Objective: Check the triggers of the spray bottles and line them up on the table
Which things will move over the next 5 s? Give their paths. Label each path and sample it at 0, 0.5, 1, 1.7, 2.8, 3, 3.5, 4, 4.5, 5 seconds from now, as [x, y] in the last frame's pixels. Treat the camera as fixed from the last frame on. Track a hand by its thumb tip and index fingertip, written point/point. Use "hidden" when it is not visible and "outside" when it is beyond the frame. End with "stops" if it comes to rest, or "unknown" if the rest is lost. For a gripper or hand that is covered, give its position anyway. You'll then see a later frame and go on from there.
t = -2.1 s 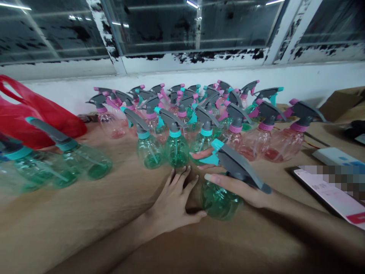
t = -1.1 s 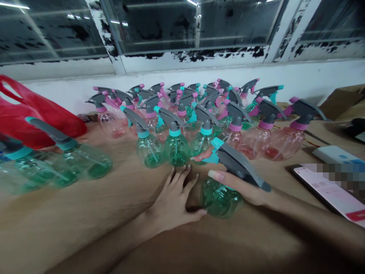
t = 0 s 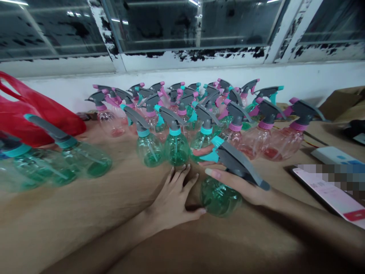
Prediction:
left hand: [203, 212]/[200, 175] [204, 211]/[200, 175] [204, 212]/[199, 175] [203, 213]/[198, 176] [204, 213]/[198, 175] [204, 211]/[199, 175] [204, 212]/[198, 176] [204, 213]/[197, 175] [204, 213]/[198, 176] [211, 225]/[202, 178]
right hand: [209, 174]/[199, 156] [209, 173]/[200, 156] [208, 174]/[200, 157] [209, 169]/[205, 167] [208, 172]/[199, 153] [208, 172]/[200, 153] [208, 172]/[199, 153] [208, 172]/[200, 155] [210, 168]/[207, 166] [208, 168]/[202, 153]

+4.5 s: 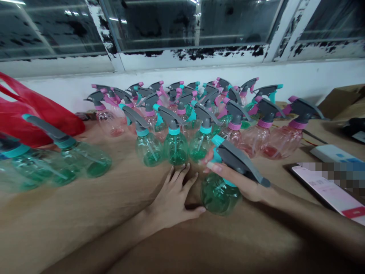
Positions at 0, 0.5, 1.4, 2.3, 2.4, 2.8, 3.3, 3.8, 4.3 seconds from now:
green spray bottle with grey and teal trigger: [224, 187] [222, 186] [119, 204] [113, 155] [114, 154] [113, 148] stops
green spray bottle with grey and teal trigger: [147, 140] [147, 140] [147, 140] [144, 145] [144, 145] [142, 147] [160, 185] [217, 197] [222, 188]
left hand: [204, 212]/[198, 175] [210, 223]/[201, 177] [135, 219]/[116, 187] [117, 166]/[101, 152] [118, 164]/[103, 150] [109, 169]/[96, 149] [167, 209]/[150, 174] [228, 223]/[207, 178] [234, 225]/[213, 170]
right hand: [209, 167]/[206, 165] [207, 167]/[201, 152] [68, 200]/[72, 173] [128, 127]/[132, 108] [130, 125]/[131, 110] [125, 128]/[128, 116] [135, 171]/[136, 149] [206, 194]/[198, 172] [214, 174]/[201, 151]

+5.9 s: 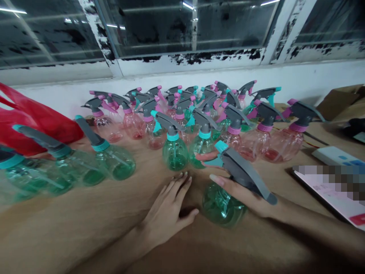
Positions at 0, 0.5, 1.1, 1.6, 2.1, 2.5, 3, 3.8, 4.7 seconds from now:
right hand: [210, 179]/[202, 156] [211, 180]/[200, 157] [211, 181]/[202, 162] [212, 181]/[204, 165] [215, 175]/[217, 178] [213, 181]/[205, 163] [212, 180]/[205, 163] [213, 181]/[205, 164] [215, 175]/[218, 179]

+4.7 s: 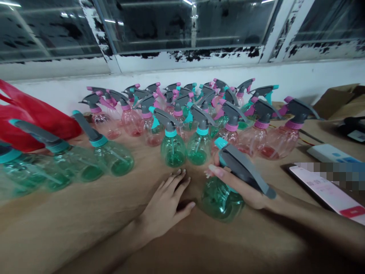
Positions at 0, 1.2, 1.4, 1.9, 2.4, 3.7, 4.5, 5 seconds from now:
right hand: [211, 170]/[214, 174] [209, 172]/[200, 150] [209, 172]/[200, 148] [208, 171]/[199, 151] [210, 175]/[202, 176] [209, 180]/[197, 154] stops

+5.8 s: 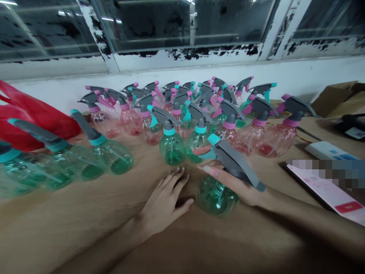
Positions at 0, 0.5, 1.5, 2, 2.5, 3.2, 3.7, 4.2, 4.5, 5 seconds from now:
green spray bottle with grey and teal trigger: [220, 186] [219, 187] [177, 197] [136, 166] [140, 149] [140, 144] stops
green spray bottle with grey and teal trigger: [171, 139] [171, 139] [171, 139] [171, 139] [167, 141] [174, 163] [194, 195] [219, 190] [215, 188] [217, 191]
left hand: [190, 200]/[189, 176] [190, 200]/[189, 176] [184, 223]/[170, 182] [140, 182]/[126, 163] [145, 163]/[132, 145] [167, 194]/[149, 163] [203, 228]/[189, 185] [233, 226]/[218, 176] [215, 225]/[203, 174] [205, 219]/[197, 179]
right hand: [205, 171]/[196, 160] [206, 171]/[199, 152] [155, 188]/[165, 151] [133, 172]/[140, 135] [151, 123]/[161, 110] [158, 139]/[162, 128] [207, 244]/[192, 166] [208, 187]/[197, 164] [203, 179]/[192, 156] [202, 178]/[194, 158]

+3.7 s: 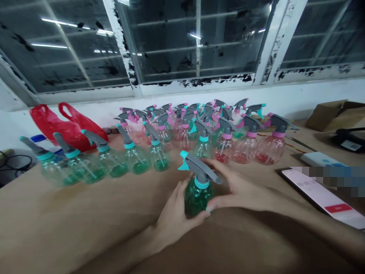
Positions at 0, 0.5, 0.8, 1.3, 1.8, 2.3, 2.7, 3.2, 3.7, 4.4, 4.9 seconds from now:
green spray bottle with grey and teal trigger: [200, 190] [220, 187] [217, 186] [218, 185] [219, 185] stops
left hand: [205, 211]/[195, 177] [229, 211]/[217, 173] [216, 213]/[207, 173] [209, 212]/[202, 180] [209, 212]/[203, 179] [208, 211]/[203, 178] stops
right hand: [206, 207]/[197, 161] [208, 174]/[200, 158] [205, 169]/[197, 154] [204, 169]/[199, 156] [205, 167]/[203, 164] [207, 170]/[201, 160] [208, 171]/[200, 157] [207, 171]/[201, 158] [207, 171]/[201, 157] [208, 167]/[209, 168] [207, 171]/[202, 157]

